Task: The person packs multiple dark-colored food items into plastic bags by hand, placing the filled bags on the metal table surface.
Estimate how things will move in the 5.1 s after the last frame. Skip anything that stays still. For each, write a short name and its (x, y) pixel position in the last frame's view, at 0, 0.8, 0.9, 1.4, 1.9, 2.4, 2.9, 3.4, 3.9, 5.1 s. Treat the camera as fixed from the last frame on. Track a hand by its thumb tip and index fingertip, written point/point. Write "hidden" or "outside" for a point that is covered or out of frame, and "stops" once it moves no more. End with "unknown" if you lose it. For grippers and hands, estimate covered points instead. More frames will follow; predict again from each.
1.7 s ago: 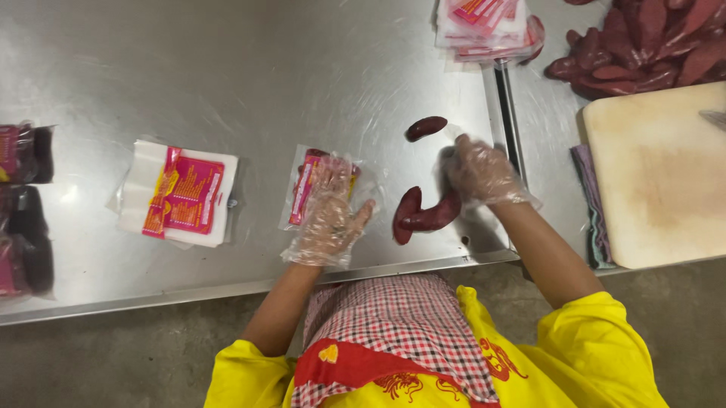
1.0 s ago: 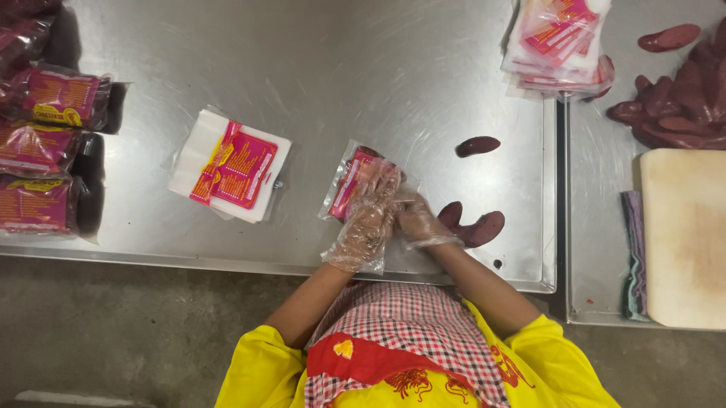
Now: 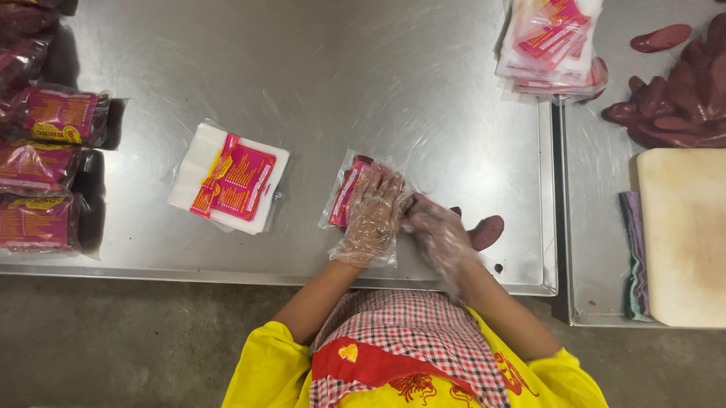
pink-labelled plastic bag of sausage slices: (361, 194) (370, 197) (370, 197) (370, 197) (370, 197) (344, 204) (341, 196) (342, 199) (354, 193) (343, 205)
dark red sausage slice: (485, 232) (485, 211) (486, 222) (501, 225) (518, 251) (457, 270) hidden hidden hidden hidden
dark red sausage slice: (455, 213) (460, 217) (465, 223) (473, 240) (470, 234) (443, 220) (443, 220) (443, 220) (453, 216) (469, 248)
dark red sausage slice: hidden hidden hidden hidden hidden (458, 216) (458, 216) (458, 216) (465, 208) (490, 218)
left hand: (400, 201)/(396, 178) (438, 224)/(433, 188) (456, 239)/(451, 199) (469, 233)/(476, 218) (466, 226)/(471, 191) (388, 220)/(372, 174) (382, 201)/(378, 174) (388, 207)/(390, 185) (380, 212)/(372, 173) (456, 254)/(458, 202)
right hand: (414, 215)/(410, 207) (472, 231)/(474, 216) (469, 230)/(471, 218) (481, 233)/(478, 224) (502, 244)/(495, 255) (449, 258)/(454, 237) (380, 205)/(372, 201) (377, 187)/(372, 191) (456, 218)/(471, 220) (511, 218)/(494, 211)

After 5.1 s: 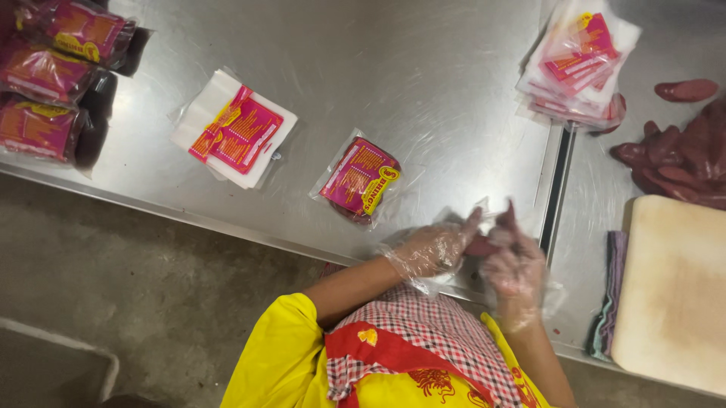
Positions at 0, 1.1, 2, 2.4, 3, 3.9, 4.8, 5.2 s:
pink-labelled plastic bag of sausage slices: (361, 179) (367, 177) (369, 185) (369, 181) (373, 168) (367, 175) (373, 184) (379, 170)
dark red sausage slice: (481, 245) hidden (463, 225) (463, 225) (463, 225) (421, 220) hidden hidden
dark red sausage slice: (507, 222) (425, 215) hidden hidden hidden hidden hidden hidden
left hand: (460, 253)/(475, 202) (406, 199)/(397, 166) (407, 202)/(409, 178) (405, 211)/(410, 181) (408, 187)/(405, 160) (398, 209)/(394, 177) (414, 220)/(410, 188) (431, 183)/(431, 185)
right hand: (525, 228)/(510, 218) (433, 230)/(428, 216) (408, 178)/(394, 176) (408, 192)/(400, 189) (407, 242)/(411, 244) (440, 226)/(439, 215) (392, 213)/(392, 203) (390, 242)/(393, 222)

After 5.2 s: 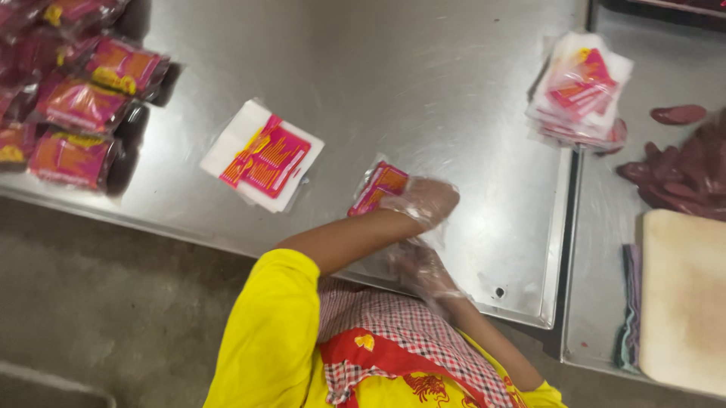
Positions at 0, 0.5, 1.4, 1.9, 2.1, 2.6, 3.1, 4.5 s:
pink-labelled plastic bag of sausage slices: (383, 193) (515, 218) (506, 211) (485, 245) (487, 243) (501, 223) (417, 211) (47, 33)
left hand: (435, 202)/(434, 204) (397, 194)/(421, 183) (457, 242)/(471, 217) (432, 226)/(418, 235) (428, 223)/(410, 238) (430, 210)/(427, 187) (404, 218)/(408, 213) (114, 40)/(54, 11)
right hand: (399, 261)/(400, 242) (482, 241)/(503, 261) (466, 240)/(474, 224) (474, 243)/(471, 256) (484, 242)/(486, 240) (456, 242)/(465, 216) (434, 216)/(437, 210) (346, 219)/(355, 215)

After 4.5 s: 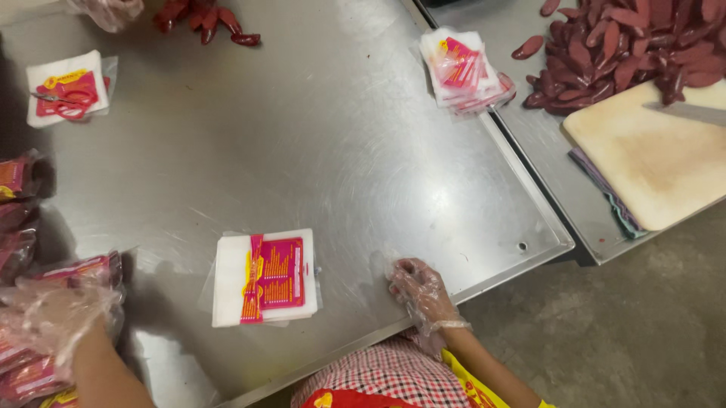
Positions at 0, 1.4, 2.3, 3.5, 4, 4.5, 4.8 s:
pink-labelled plastic bag of sausage slices: (40, 312) (26, 326) stops
left hand: (60, 279)/outside (403, 218)/(406, 196) (562, 263)/(566, 257) (496, 235)/(502, 234) (489, 238)/(489, 229) (442, 228)/(441, 227) (400, 213)/(399, 222)
right hand: (396, 276)/(395, 268) (511, 218)/(502, 195) (530, 196)/(528, 166) (515, 184)/(514, 166) (504, 192)/(501, 171) (489, 194)/(484, 175) (479, 178)/(470, 163)

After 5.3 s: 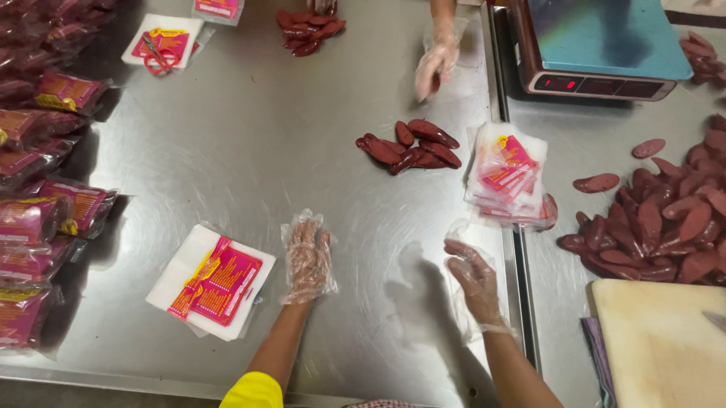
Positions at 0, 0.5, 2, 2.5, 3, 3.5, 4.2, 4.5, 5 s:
pink-labelled plastic bag: hidden hidden (198, 305) (207, 297) (209, 294) (319, 315) (323, 306) (330, 313) (330, 316)
bunch of dark red sausage slices: (411, 146) (397, 150) (445, 331) (438, 337) (424, 340) (414, 328) (409, 340) (405, 343) (394, 351)
left hand: (328, 236)/(319, 220) (365, 187)/(337, 166) (311, 299)/(331, 285) (232, 304)/(228, 281) (204, 293)/(197, 276) (319, 345)/(334, 320) (358, 335)/(362, 308) (360, 365)/(367, 334) (383, 359)/(376, 316)
right hand: (448, 263)/(448, 244) (411, 175)/(426, 142) (383, 333)/(391, 305) (376, 344)/(381, 318) (365, 357)/(367, 335) (462, 319)/(464, 310) (419, 306)/(424, 294) (423, 310)/(421, 293) (429, 298)/(429, 288)

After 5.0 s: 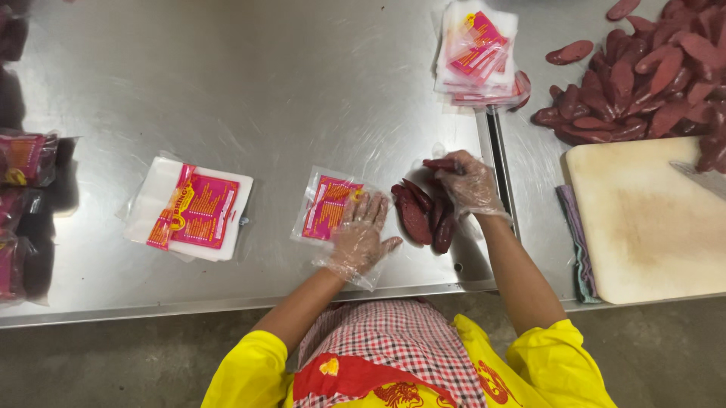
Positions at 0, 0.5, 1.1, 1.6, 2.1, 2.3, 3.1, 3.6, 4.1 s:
bunch of dark red sausage slices: (425, 212) (425, 212) (425, 212) (425, 212) (425, 212) (425, 212) (425, 212) (440, 190) (446, 203)
dark red sausage slice: (442, 165) (440, 150) (415, 195) hidden hidden hidden hidden hidden hidden
dark red sausage slice: hidden hidden hidden hidden hidden hidden (431, 211) (445, 219) (442, 249)
left hand: (397, 241)/(385, 202) (393, 234)/(384, 199) (387, 226)/(378, 198) (378, 238)/(386, 215) (377, 232)/(386, 211) (374, 230)/(377, 204) (398, 238)/(385, 202) (430, 226)/(423, 187) (370, 244)/(357, 206)
right hand: (438, 175)/(438, 165) (430, 162)/(429, 156) (427, 211)/(427, 193) (379, 242)/(373, 241) (367, 233)/(353, 228) (402, 237)/(386, 227) (447, 223)/(445, 213) (456, 234)/(457, 231) (456, 259)/(456, 248)

